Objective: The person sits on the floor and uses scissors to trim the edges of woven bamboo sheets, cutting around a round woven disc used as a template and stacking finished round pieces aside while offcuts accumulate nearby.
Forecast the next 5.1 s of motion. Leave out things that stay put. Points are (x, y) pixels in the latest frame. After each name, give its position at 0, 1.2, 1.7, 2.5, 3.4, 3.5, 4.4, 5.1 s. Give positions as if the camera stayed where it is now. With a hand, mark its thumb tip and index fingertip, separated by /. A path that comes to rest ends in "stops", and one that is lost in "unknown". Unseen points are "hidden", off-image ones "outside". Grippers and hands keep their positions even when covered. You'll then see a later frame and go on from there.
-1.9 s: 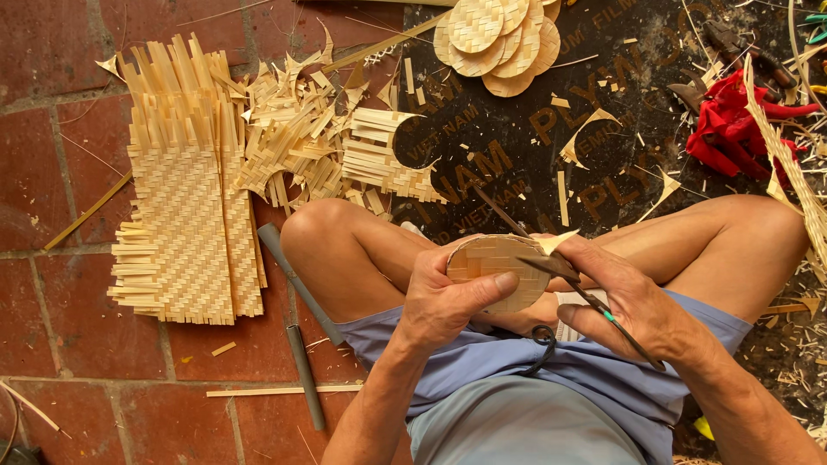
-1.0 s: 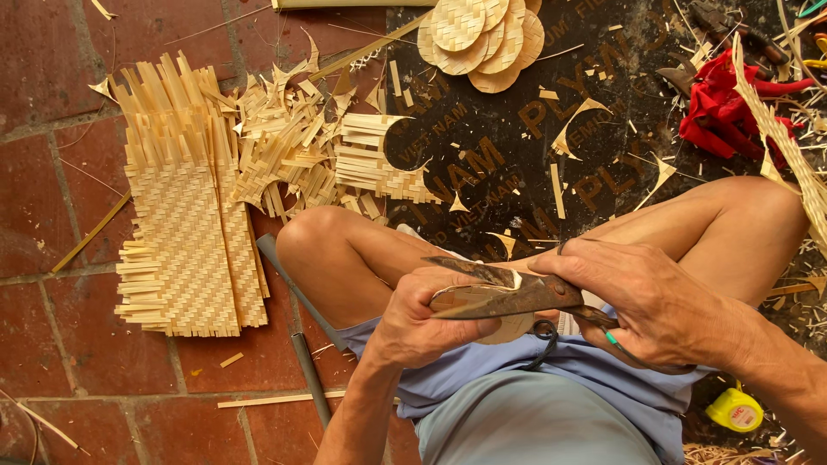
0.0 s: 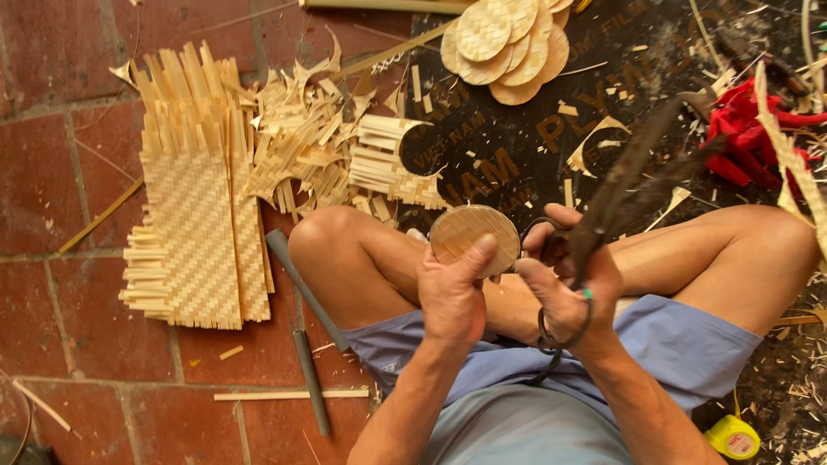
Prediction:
large dark scissors: (592, 232) (551, 264) (549, 265) (688, 190) (692, 265) (696, 265) outside (767, 257)
round woven template disc: (474, 242) (495, 244) (488, 249) (589, 198) (624, 277) (627, 280) (737, 360) (675, 286)
round woven bamboo piece: (474, 242) (492, 244) (486, 249) (487, 218) (510, 51) (490, 30) stops
woven bamboo sheet with round cutout: (791, 161) (791, 161) (791, 161) (791, 161) (791, 161) (791, 161) outside (757, 331)
left hand: (482, 240)/(477, 221) (494, 250)/(493, 225) (487, 256)/(493, 233) (450, 211)/(493, 199) (510, 63)/(509, 73) (505, 76)/(497, 94) (814, 91)/(793, 129) (640, 260)/(658, 271)
right hand: (525, 266)/(548, 215) (541, 300)/(531, 270) (550, 297)/(536, 267) (626, 219)/(639, 190) (658, 285)/(663, 262) (662, 286)/(668, 262) (792, 387)/(805, 349) (726, 290)/(748, 267)

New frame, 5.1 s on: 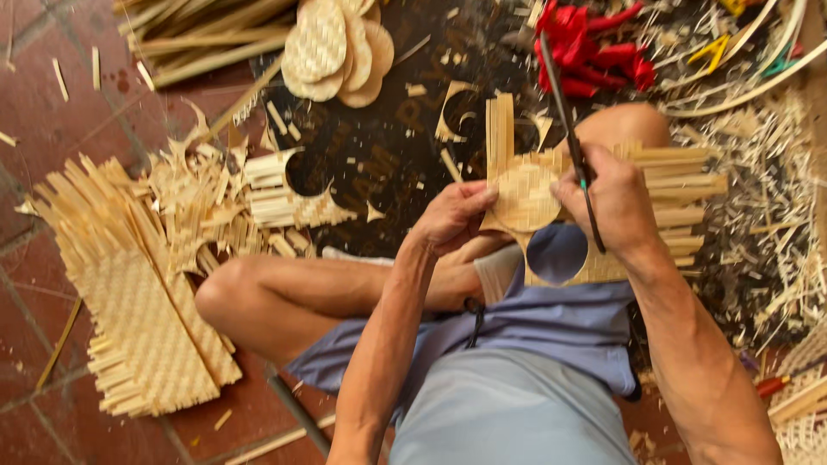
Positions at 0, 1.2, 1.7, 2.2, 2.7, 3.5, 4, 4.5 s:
large dark scissors: (572, 142) (536, 161) (537, 170) (531, 176) (607, 232) (467, 182) (453, 193) (434, 207)
round woven template disc: (525, 196) (512, 202) (512, 205) (512, 213) (415, 115) (404, 148) (396, 163) (376, 172)
woven bamboo sheet with round cutout: (607, 207) (605, 208) (604, 205) (606, 213) outside (417, 6) (407, 27) (381, 39)
left hand: (492, 185)/(516, 189) (491, 202)/(505, 199) (495, 197)/(516, 197) (517, 213)/(520, 207) (408, 119)/(417, 98) (383, 154)/(388, 128) (377, 169)/(372, 144) (361, 180)/(362, 152)
right hand: (555, 183)/(565, 157) (532, 198)/(545, 162) (532, 203)/(546, 164) (536, 211)/(546, 172) (529, 228)/(550, 184) (454, 229)/(451, 187) (439, 237)/(435, 194) (423, 246)/(418, 199)

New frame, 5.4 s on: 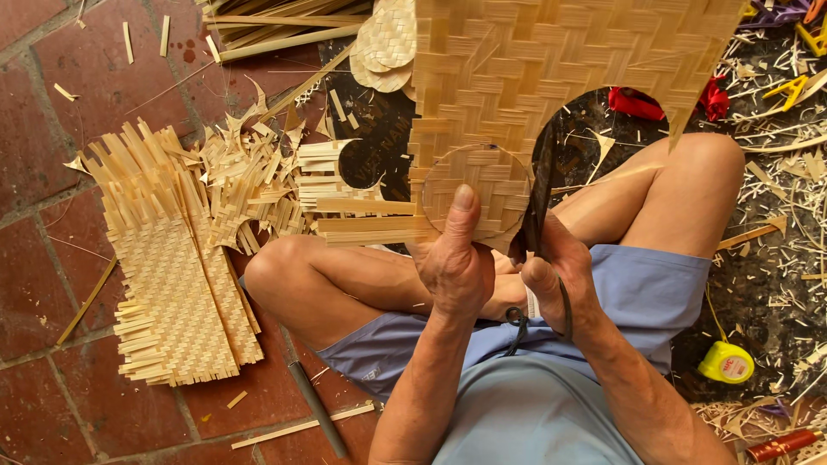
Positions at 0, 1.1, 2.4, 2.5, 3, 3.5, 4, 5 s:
large dark scissors: (536, 226) (538, 226) (496, 225) (494, 227) (501, 248) (501, 248) (513, 248) (512, 221)
round woven template disc: (476, 192) (477, 207) (433, 214) (431, 220) (434, 241) (432, 245) (437, 250) (435, 230)
woven bamboo sheet with round cutout: (543, 65) (592, 81) (539, 136) (542, 137) (556, 166) (559, 177) (576, 198) (557, 180)
left hand: (465, 193)/(443, 159) (468, 204)/(462, 169) (431, 215)/(433, 184) (427, 221)/(430, 191) (432, 237)/(438, 201) (431, 241)/(436, 208) (435, 245)/(444, 204) (437, 225)/(453, 189)
right hand: (534, 269)/(512, 222) (535, 265)/(513, 235) (524, 251)/(475, 249) (519, 259)/(473, 255) (514, 286)/(496, 286) (524, 281)/(496, 285) (523, 284)/(502, 276) (524, 250)/(504, 243)

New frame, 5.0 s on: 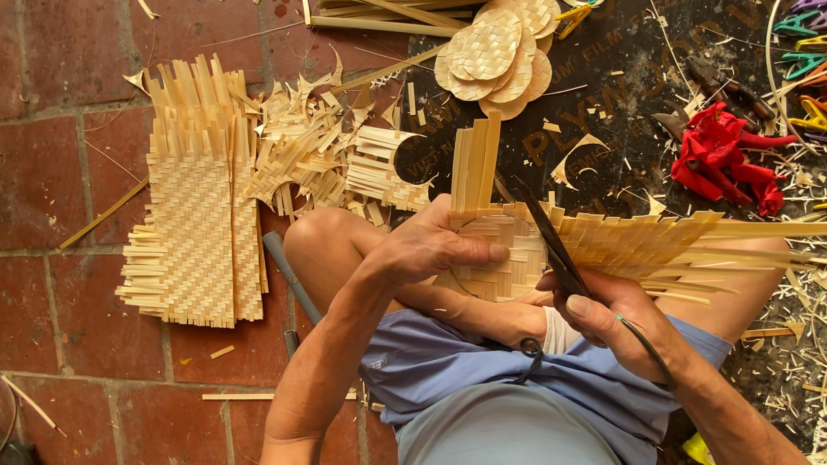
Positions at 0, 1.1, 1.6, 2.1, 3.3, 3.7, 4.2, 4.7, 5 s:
large dark scissors: (563, 269) (564, 277) (567, 277) (614, 247) (578, 244) (549, 263) (561, 260) (571, 256) (568, 262)
round woven template disc: (496, 258) (489, 274) (489, 281) (451, 224) (477, 162) (494, 200) (509, 226) stops
woven bamboo sheet with round cutout: (633, 248) (608, 250) (572, 233) (604, 265) stops
woven bamboo piece with ragged edge: hidden hidden hidden (441, 206) (480, 150) (500, 188) (515, 213) stops
left hand: (503, 255)/(523, 224) (495, 277)/(516, 256) (496, 282)/(518, 257) (456, 219)/(470, 195) (488, 157)/(479, 138) (505, 194)/(502, 172) (520, 224)/(519, 204) (523, 228)/(525, 210) (524, 225)/(527, 208)
right hand: (573, 301)/(547, 287) (564, 305)/(544, 272) (555, 302)/(548, 268) (575, 284)/(576, 241) (550, 283)/(548, 236) (562, 315)/(527, 263) (561, 300)/(534, 254) (572, 312)/(537, 254) (573, 312)/(537, 253)

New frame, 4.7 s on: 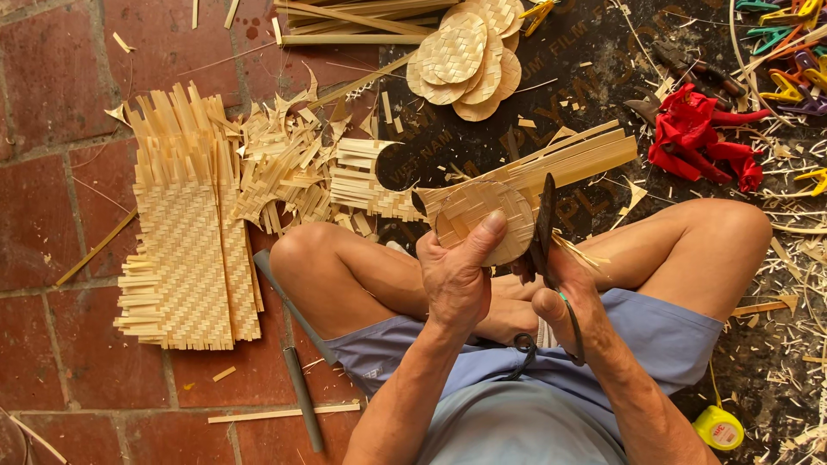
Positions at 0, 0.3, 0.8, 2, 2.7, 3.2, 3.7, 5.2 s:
large dark scissors: (543, 245) (540, 252) (543, 251) (545, 251) (549, 246) (549, 252) (550, 253) (549, 267)
round woven template disc: (483, 223) (483, 223) (487, 223) (484, 231) (487, 242) (488, 250) (489, 253) (475, 276)
woven bamboo piece with ragged edge: (487, 212) (486, 211) (489, 213) (485, 222) (488, 232) (488, 238) (488, 242) (475, 271)
left hand: (492, 222)/(494, 204) (493, 219)/(496, 202) (495, 222)/(496, 201) (494, 232)/(501, 210) (498, 247)/(508, 227) (498, 254)/(509, 231) (498, 262)/(509, 242) (483, 293)/(480, 291)
right hand: (545, 300)/(514, 247) (545, 300)/(513, 246) (542, 289)/(515, 262) (545, 291)/(526, 254) (551, 293)/(541, 271) (567, 306)/(540, 251) (562, 300)/(541, 262) (545, 304)/(524, 250)

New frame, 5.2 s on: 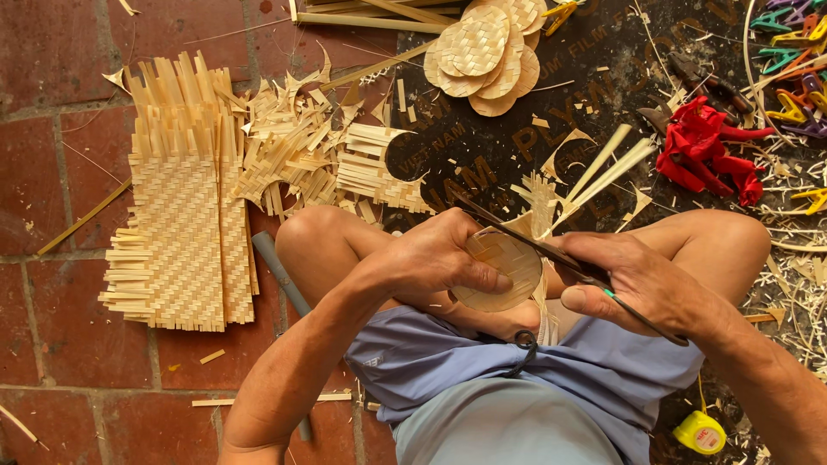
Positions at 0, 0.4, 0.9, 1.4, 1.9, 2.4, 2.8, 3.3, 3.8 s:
large dark scissors: (569, 265) (589, 263) (603, 210) (636, 235) (557, 297) (560, 262) (560, 256) (566, 259) (574, 267)
round woven template disc: (495, 269) (456, 231) (497, 234) (519, 220) (484, 202) (504, 234) (504, 238) (506, 245) (508, 257)
woven bamboo piece with ragged edge: (495, 264) (455, 222) (501, 226) (524, 217) (490, 198) (508, 232) (507, 236) (506, 243) (508, 254)
left hand: (502, 286)/(498, 285) (469, 244)/(467, 243) (498, 241)/(505, 226) (525, 225)/(528, 207) (494, 208)/(494, 188) (512, 240)/(515, 219) (513, 244)/(517, 221) (515, 254)/(523, 232) (520, 268)/(526, 239)
right hand: (564, 301)/(542, 247) (592, 309)/(570, 252) (539, 243)/(559, 215) (552, 245)/(584, 223) (551, 329)/(541, 294) (547, 298)/(530, 265) (547, 298)/(539, 247) (556, 302)/(547, 260) (572, 304)/(555, 255)

